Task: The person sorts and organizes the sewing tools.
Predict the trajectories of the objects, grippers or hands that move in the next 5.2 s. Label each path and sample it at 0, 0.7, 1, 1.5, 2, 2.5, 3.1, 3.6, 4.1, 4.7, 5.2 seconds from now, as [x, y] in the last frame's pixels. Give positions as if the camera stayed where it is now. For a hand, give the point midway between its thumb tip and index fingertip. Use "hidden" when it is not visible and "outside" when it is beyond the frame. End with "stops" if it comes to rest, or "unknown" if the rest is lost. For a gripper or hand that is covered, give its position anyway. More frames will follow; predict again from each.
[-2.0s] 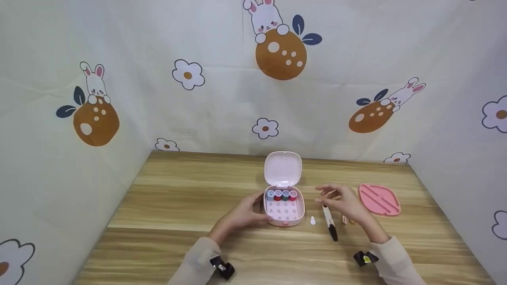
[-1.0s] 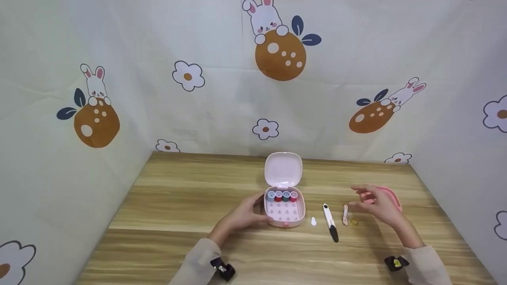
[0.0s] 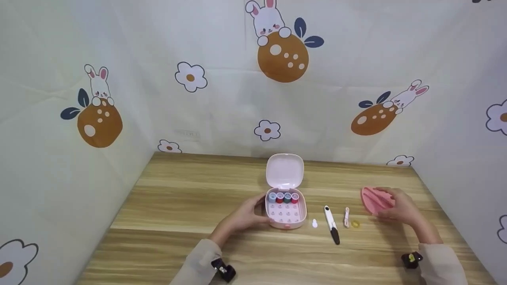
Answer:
pink divider tray: [379, 201] [380, 202] [380, 201] [379, 201] [379, 201] [380, 201] [380, 202] [377, 202] [373, 202] [364, 202] [357, 201]
right hand: [373, 204] [381, 205] [382, 204] [382, 204] [382, 205] [384, 204] [384, 204] [381, 206] [376, 206] [366, 206] [359, 206]

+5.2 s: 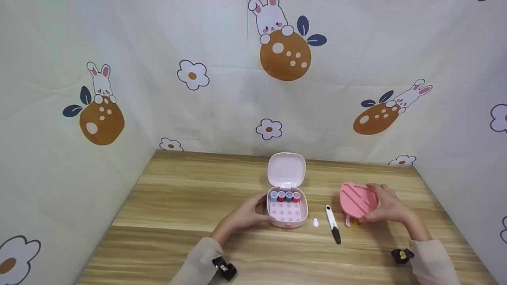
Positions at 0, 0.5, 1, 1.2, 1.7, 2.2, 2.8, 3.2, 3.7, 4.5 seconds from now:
pink divider tray: [359, 200] [349, 199] [340, 199] [336, 199] [328, 199] [318, 200] [308, 201] [299, 202] [292, 202] [288, 202]
right hand: [361, 205] [350, 205] [341, 203] [338, 203] [329, 203] [320, 204] [310, 205] [302, 205] [296, 204] [290, 205]

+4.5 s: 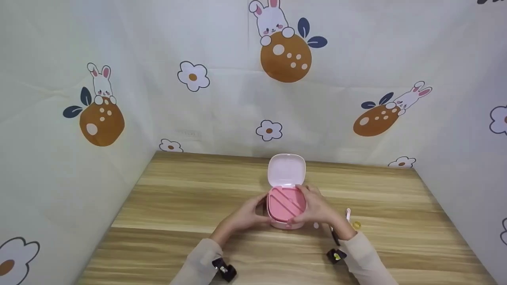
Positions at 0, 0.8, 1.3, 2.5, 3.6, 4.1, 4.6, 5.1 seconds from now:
right hand: [290, 206] [289, 208] [292, 207] [311, 202] [338, 210] [342, 217] [342, 221] [342, 223]

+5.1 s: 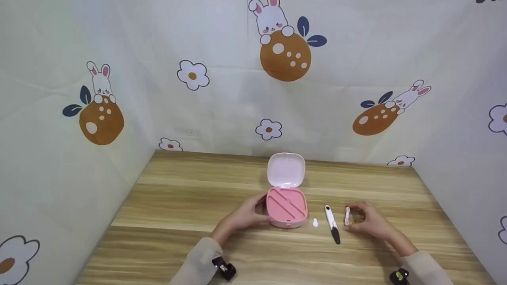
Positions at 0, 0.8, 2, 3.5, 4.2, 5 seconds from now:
folded white measuring tape: [347, 216] [349, 211] [342, 205] [314, 197] [301, 197] [291, 200]
right hand: [342, 221] [343, 217] [336, 209] [310, 200] [298, 200] [288, 203]

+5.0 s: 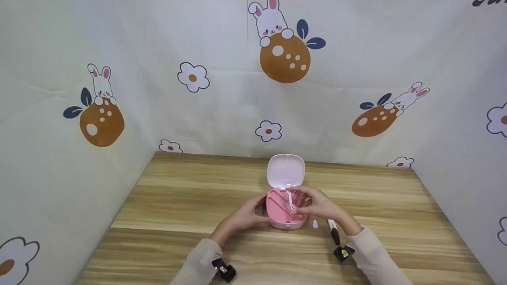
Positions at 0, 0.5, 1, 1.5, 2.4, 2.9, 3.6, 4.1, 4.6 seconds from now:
folded white measuring tape: [291, 201] [284, 201] [280, 205] stops
right hand: [287, 204] [281, 204] [276, 206] [275, 210] [275, 209] [280, 208] [288, 209] [298, 210] [310, 211]

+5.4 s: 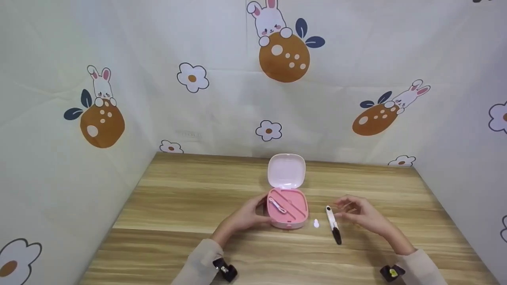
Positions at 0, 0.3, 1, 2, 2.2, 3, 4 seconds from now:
gold ring thimble: [357, 224] [357, 224] [357, 224] [357, 224] [357, 224] [355, 217] [334, 209]
right hand: [334, 212] [342, 214] [353, 222] [354, 227] [354, 227] [352, 219] [330, 213]

